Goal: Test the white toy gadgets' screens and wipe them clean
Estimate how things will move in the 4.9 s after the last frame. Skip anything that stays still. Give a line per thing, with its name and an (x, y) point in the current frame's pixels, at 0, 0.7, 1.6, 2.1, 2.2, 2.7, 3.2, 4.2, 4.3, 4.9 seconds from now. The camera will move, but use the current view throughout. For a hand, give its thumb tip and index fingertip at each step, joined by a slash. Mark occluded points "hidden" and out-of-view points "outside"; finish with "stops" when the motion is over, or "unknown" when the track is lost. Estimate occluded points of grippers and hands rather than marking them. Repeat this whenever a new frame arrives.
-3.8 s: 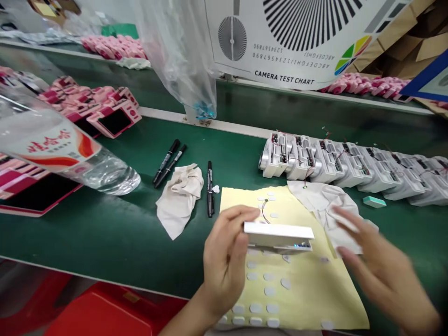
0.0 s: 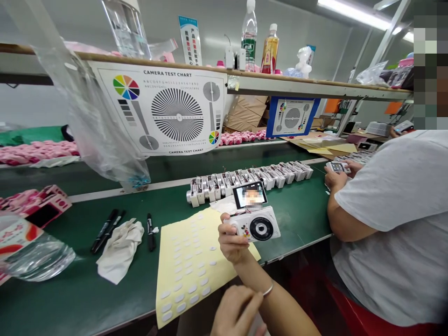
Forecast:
white toy camera with flip screen: (252, 220) (217, 266) (220, 262) (202, 199) (192, 179) (193, 171) hidden hidden hidden hidden
right hand: (230, 215)/(221, 219) (235, 243)/(228, 246) (240, 235)/(235, 234) (233, 186)/(225, 179) (228, 166)/(220, 158) (241, 155)/(228, 142) unknown

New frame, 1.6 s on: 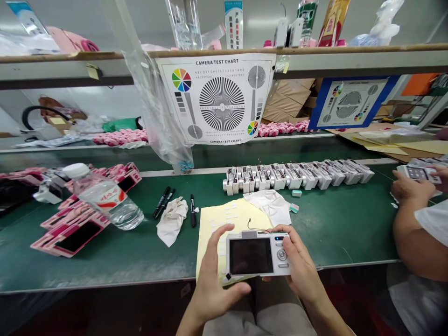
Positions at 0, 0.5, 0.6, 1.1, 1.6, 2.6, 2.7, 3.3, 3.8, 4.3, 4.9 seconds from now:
white toy camera with flip screen: (258, 255) (251, 189) (243, 167) (251, 159) hidden hidden hidden hidden hidden hidden hidden
left hand: (243, 275)/(227, 226) (236, 205)/(225, 179) (232, 185)/(220, 155) (232, 177)/(217, 138) unknown
right hand: (281, 233)/(273, 230) (286, 180)/(278, 171) (285, 157)/(276, 147) (309, 144)/(298, 127) unknown

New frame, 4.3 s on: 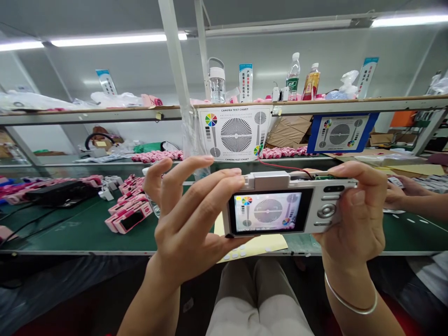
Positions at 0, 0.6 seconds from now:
white toy camera with flip screen: (283, 206) (269, 195)
left hand: (262, 222)/(247, 182) (255, 211)/(243, 178)
right hand: (357, 188)/(341, 173) (320, 182)/(308, 170)

